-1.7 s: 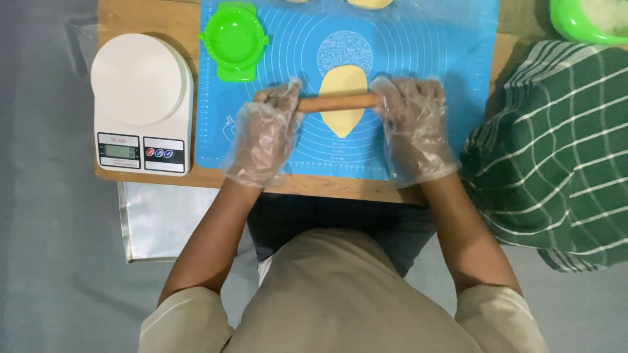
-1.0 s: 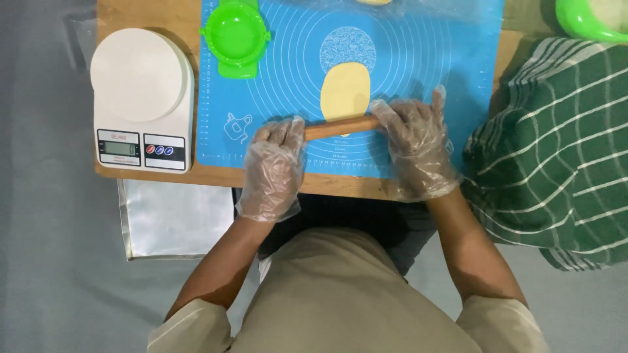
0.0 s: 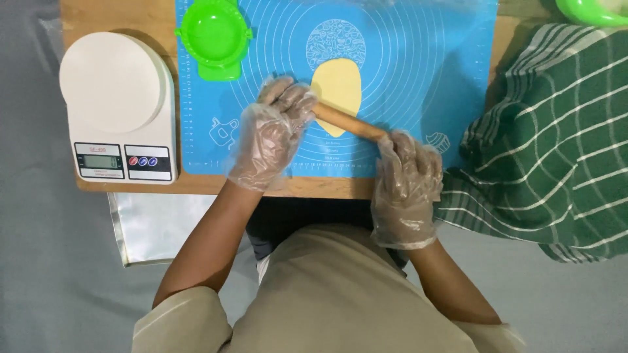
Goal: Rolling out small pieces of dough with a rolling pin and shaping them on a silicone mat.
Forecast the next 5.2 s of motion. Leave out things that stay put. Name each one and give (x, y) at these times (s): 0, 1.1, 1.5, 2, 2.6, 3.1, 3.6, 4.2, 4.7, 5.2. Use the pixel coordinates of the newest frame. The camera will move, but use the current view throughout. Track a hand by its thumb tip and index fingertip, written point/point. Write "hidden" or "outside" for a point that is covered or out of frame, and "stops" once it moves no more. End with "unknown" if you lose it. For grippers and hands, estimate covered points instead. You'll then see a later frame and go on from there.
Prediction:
wooden rolling pin: (348, 123) (438, 89) (439, 92) (439, 92) (428, 89) (356, 79) (358, 91) (357, 96) (364, 75) (362, 87)
flat piece of yellow dough: (337, 95) (337, 98) (335, 110) (350, 73) (345, 90) stops
left hand: (283, 113)/(288, 79) (342, 68)/(344, 56) (347, 84)/(337, 91) (318, 79)/(326, 74) (289, 84)/(295, 62) (325, 66)/(327, 21) (296, 111)/(312, 79) (311, 114)/(306, 78) (310, 75)/(312, 50) (295, 60)/(295, 22)
right hand: (374, 160)/(383, 136) (454, 133)/(453, 113) (342, 123)/(349, 108) (383, 89)/(383, 84) (428, 114)/(442, 96) (379, 88)/(382, 55) (384, 116)/(381, 80) (383, 99)/(386, 71) (392, 76)/(396, 60) (375, 118)/(404, 71)

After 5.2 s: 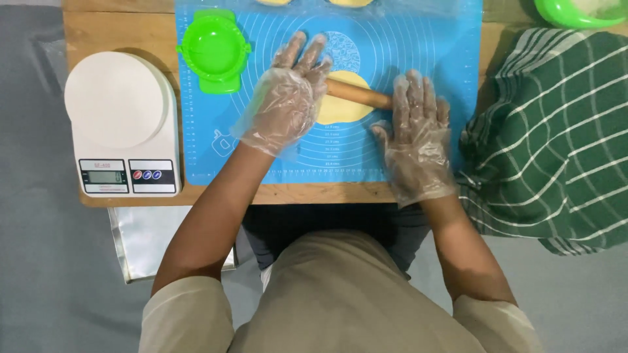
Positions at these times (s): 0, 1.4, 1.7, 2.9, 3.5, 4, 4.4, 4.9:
wooden rolling pin: (362, 96) (351, 107) (345, 102) (351, 126) (364, 123) (365, 85) (369, 106) (381, 99)
left hand: (295, 73)/(296, 37) (302, 106)/(299, 83) (304, 121)/(299, 111) (305, 119)/(301, 119) (301, 105)/(307, 95) (290, 64)/(304, 48) (297, 72)/(301, 62) (325, 53)/(326, 43)
right hand: (374, 125)/(400, 79) (403, 127)/(389, 96) (379, 91)/(369, 69) (382, 132)/(386, 100) (397, 134)/(391, 109) (390, 64)/(402, 26) (394, 117)/(413, 79) (406, 127)/(415, 106)

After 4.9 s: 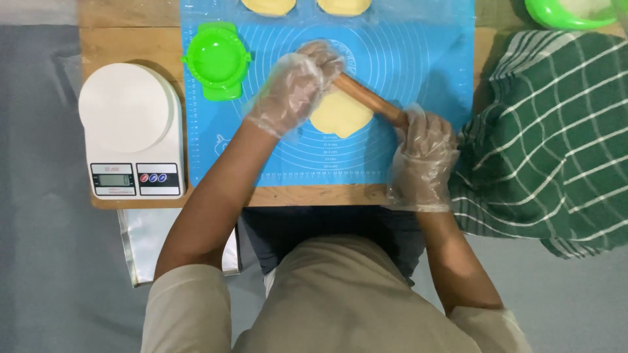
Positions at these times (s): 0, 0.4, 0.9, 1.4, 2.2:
wooden rolling pin: (375, 103) (361, 103) (362, 108) (352, 101) (351, 119)
left hand: (321, 60)/(321, 51) (299, 77)/(303, 57) (304, 101)/(311, 78) (318, 112)/(328, 93) (309, 137)/(302, 123)
right hand: (402, 130)/(409, 109) (408, 128)/(387, 102) (406, 128)/(386, 104) (391, 108)/(388, 85) (384, 113)/(386, 94)

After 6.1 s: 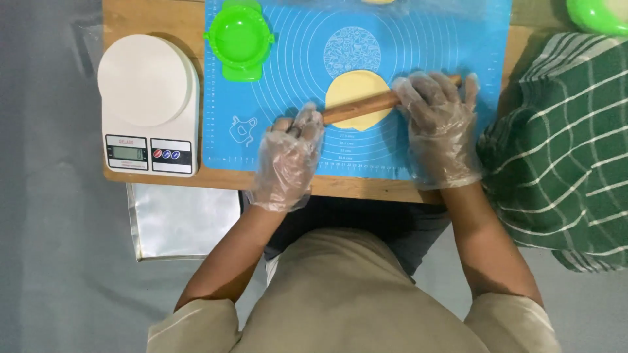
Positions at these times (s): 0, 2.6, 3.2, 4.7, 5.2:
wooden rolling pin: (370, 105) (379, 78) (358, 94) (363, 96) (369, 100)
left hand: (320, 128)/(317, 120) (326, 55)/(343, 37) (313, 89)/(322, 60) (284, 102)/(296, 93) (323, 129)/(318, 111)
right hand: (400, 102)/(401, 84) (406, 97)/(425, 92) (405, 116)/(380, 98) (395, 95)/(395, 88) (415, 90)/(397, 82)

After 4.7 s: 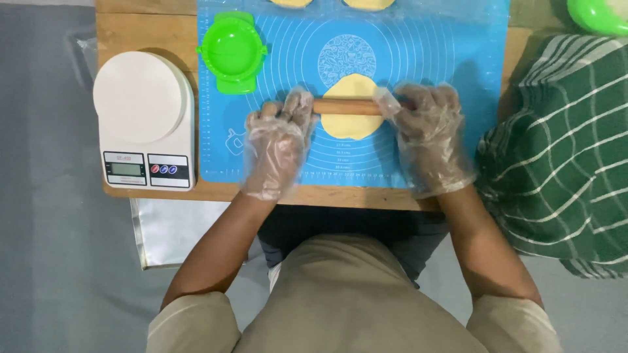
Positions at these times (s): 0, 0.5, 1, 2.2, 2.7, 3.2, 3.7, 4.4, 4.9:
wooden rolling pin: (355, 107) (361, 111) (376, 125) (359, 127) (339, 134) (340, 146) (364, 101) (382, 119) (379, 113)
left hand: (276, 115)/(288, 105) (317, 140)/(312, 121) (320, 144)/(319, 133) (326, 113)/(318, 95) (312, 126)/(305, 105) (306, 137)/(308, 111) (320, 94)/(320, 76) (345, 94)/(349, 81) (330, 69)/(322, 67)
right hand: (387, 105)/(387, 98) (408, 99)/(388, 93) (404, 108)/(402, 101) (387, 171)/(406, 143) (373, 186)/(372, 163) (381, 178)/(369, 164) (414, 103)/(414, 74) (425, 146)/(427, 128) (417, 152)/(409, 120)

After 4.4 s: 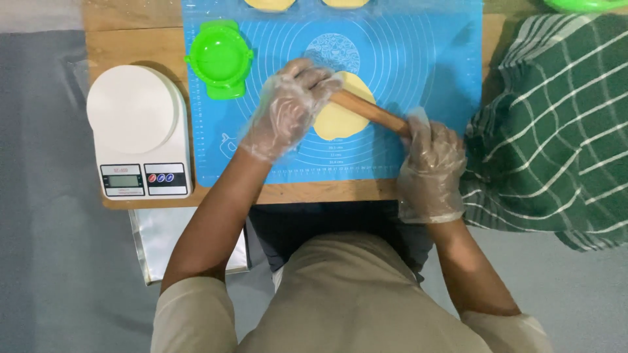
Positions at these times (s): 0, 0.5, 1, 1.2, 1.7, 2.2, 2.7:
wooden rolling pin: (368, 110) (364, 104) (355, 106) (348, 110) (343, 99) (346, 102) (357, 101)
left hand: (330, 88)/(333, 76) (314, 64)/(306, 63) (307, 82)/(317, 65) (309, 96)/(309, 87) (298, 111)/(291, 89) (308, 128)/(298, 111) (326, 156)/(326, 140)
right hand: (413, 133)/(412, 115) (405, 140)/(394, 109) (386, 138)/(393, 112) (401, 134)/(383, 112) (401, 90)/(385, 75) (385, 88)/(379, 65) (391, 78)/(365, 65)

